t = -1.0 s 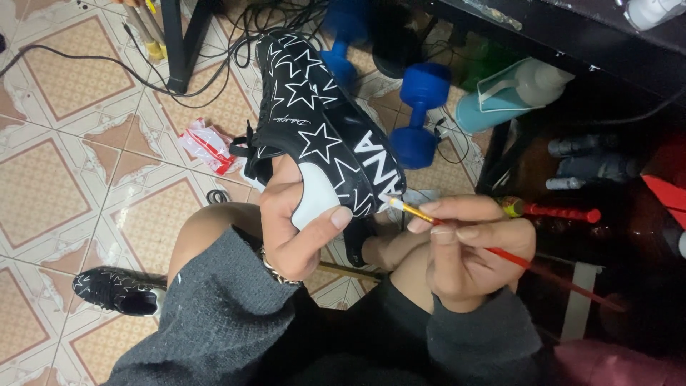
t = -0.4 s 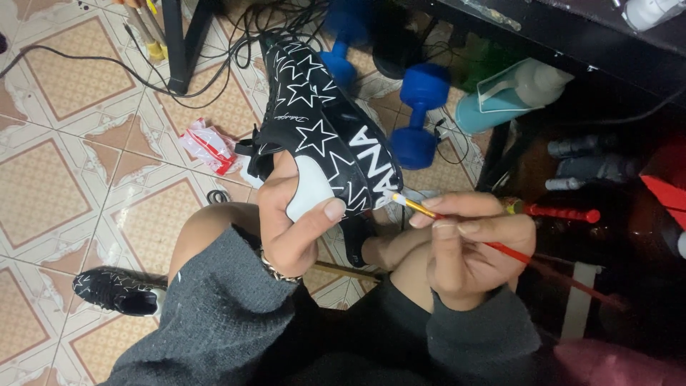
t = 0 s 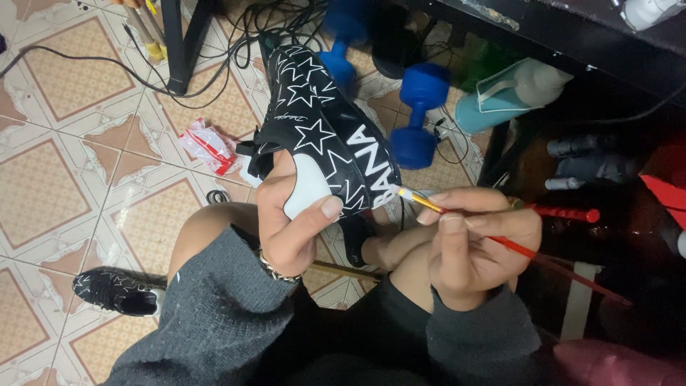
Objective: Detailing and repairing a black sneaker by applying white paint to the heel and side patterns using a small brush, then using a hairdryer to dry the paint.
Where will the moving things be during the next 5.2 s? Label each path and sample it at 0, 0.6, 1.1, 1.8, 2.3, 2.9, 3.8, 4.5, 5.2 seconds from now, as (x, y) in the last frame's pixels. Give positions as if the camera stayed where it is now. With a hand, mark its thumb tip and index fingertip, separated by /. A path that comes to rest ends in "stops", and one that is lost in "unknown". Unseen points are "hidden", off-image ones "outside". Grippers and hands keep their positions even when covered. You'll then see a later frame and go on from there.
black sneaker with white stars and lettering: (319, 135) (317, 135) (318, 135) (320, 137) (321, 137) (323, 137) (350, 163) (338, 161) (340, 165)
small red-handled paintbrush: (502, 241) (500, 241) (501, 245) (497, 240) (500, 243) (521, 241) (543, 219) (505, 240) (468, 249)
left hand: (332, 214)/(340, 201) (330, 209)/(338, 201) (330, 208)/(338, 197) (335, 212)/(343, 203) (336, 213)/(343, 206) (341, 217)/(347, 207) (334, 169)/(352, 154) (330, 127)/(335, 143) (335, 135)/(338, 156)
right hand: (451, 215)/(485, 221) (446, 215)/(483, 219) (452, 221)/(487, 222) (442, 213)/(480, 218) (448, 215)/(482, 220) (479, 213)/(507, 217) (503, 195)/(513, 201) (459, 209)/(485, 218) (414, 213)/(449, 217)

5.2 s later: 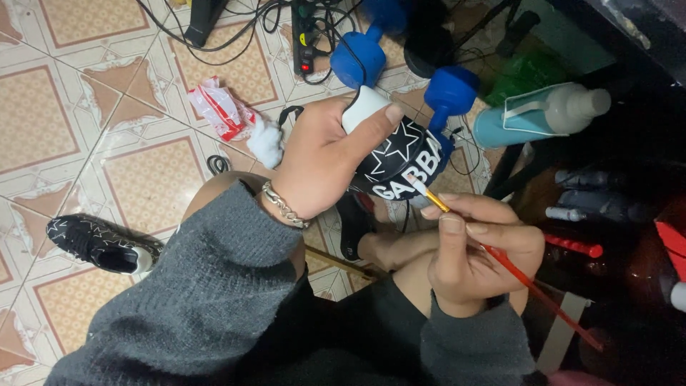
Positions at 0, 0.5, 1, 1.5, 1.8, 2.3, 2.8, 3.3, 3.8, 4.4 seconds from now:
small red-handled paintbrush: (504, 259) (507, 260) (517, 260) (516, 263) (516, 264) (527, 263) (527, 266) (525, 270) (526, 269) (531, 260)
right hand: (450, 215)/(488, 225) (453, 211)/(491, 223) (462, 208)/(500, 223) (459, 211)/(494, 224) (458, 213)/(493, 225) (476, 211)/(508, 224) (468, 212)/(502, 226) (464, 218)/(498, 230) (466, 217)/(500, 231) (479, 213)/(508, 226)

